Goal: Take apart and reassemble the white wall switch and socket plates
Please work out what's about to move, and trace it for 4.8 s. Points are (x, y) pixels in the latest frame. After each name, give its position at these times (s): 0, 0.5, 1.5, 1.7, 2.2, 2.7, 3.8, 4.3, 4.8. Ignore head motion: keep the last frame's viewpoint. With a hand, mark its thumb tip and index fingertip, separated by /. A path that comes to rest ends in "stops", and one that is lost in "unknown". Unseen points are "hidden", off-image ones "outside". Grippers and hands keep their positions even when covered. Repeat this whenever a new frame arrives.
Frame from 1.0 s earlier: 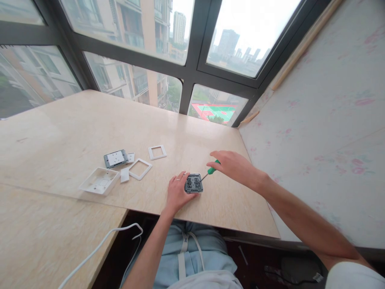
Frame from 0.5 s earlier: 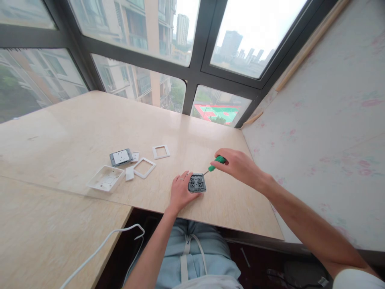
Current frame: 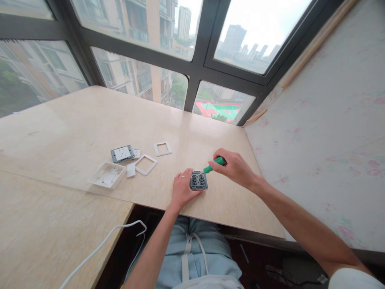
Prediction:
right hand: (209, 162)/(215, 163) (206, 163)/(211, 163) (208, 159)/(214, 161) (202, 163)/(208, 161) (199, 163)/(207, 157) (202, 167)/(196, 152) (203, 162)/(205, 154) (203, 163)/(208, 157) (201, 161)/(210, 158)

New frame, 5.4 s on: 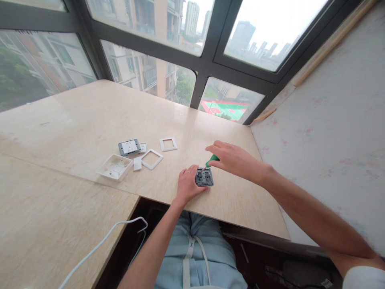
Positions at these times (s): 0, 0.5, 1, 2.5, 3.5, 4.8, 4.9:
green-handled screwdriver: (210, 162) (208, 161) (212, 150) (175, 156) stops
dark gray switch module: (204, 177) (204, 177) (204, 177) (205, 177) (202, 179) (144, 180) (144, 178)
white square mounting box: hidden hidden hidden hidden (215, 174) (169, 170) (169, 169)
left hand: (207, 187)/(201, 167) (207, 187)/(201, 167) (207, 187)/(199, 166) (207, 190)/(200, 166) (203, 164)/(211, 169) (143, 173)/(143, 171) (139, 170)/(141, 168)
right hand: (210, 161)/(209, 155) (210, 162)/(201, 154) (213, 145)/(215, 140) (205, 157)/(204, 156) (211, 181)/(213, 162) (177, 165)/(175, 164) (174, 166)/(173, 165)

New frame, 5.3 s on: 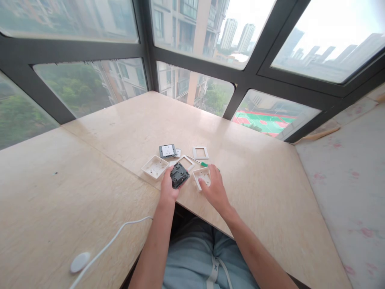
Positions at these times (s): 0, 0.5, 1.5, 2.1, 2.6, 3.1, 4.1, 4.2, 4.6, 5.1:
dark gray switch module: (179, 175) (180, 172) (181, 168) (184, 165) (187, 164) (188, 161) (208, 148) (209, 148) (196, 146) (190, 146)
left hand: (174, 167)/(177, 166) (174, 165)/(176, 166) (174, 162)/(179, 160) (168, 160)/(184, 156) (182, 160)/(188, 155) unknown
right hand: (201, 179)/(205, 165) (184, 178)/(185, 167) (186, 174)/(188, 164) (181, 174)/(191, 151) (184, 172)/(192, 151) (185, 168)/(191, 152) (210, 146)/(206, 149) (214, 144)/(207, 148) (202, 145)/(199, 146) (196, 145)/(196, 147)

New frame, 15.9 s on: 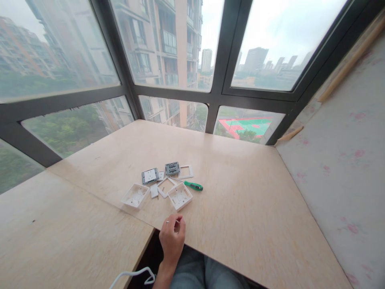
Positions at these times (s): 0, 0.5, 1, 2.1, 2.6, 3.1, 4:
white square mounting box: (180, 197) (180, 197) (180, 197) (180, 197) (178, 201) (234, 207) (248, 226)
left hand: (181, 219)/(182, 219) (180, 218)/(181, 218) (176, 213)/(174, 212) (174, 203)/(170, 198) (169, 198)/(172, 197) (225, 192)/(229, 194) (223, 204)/(224, 203)

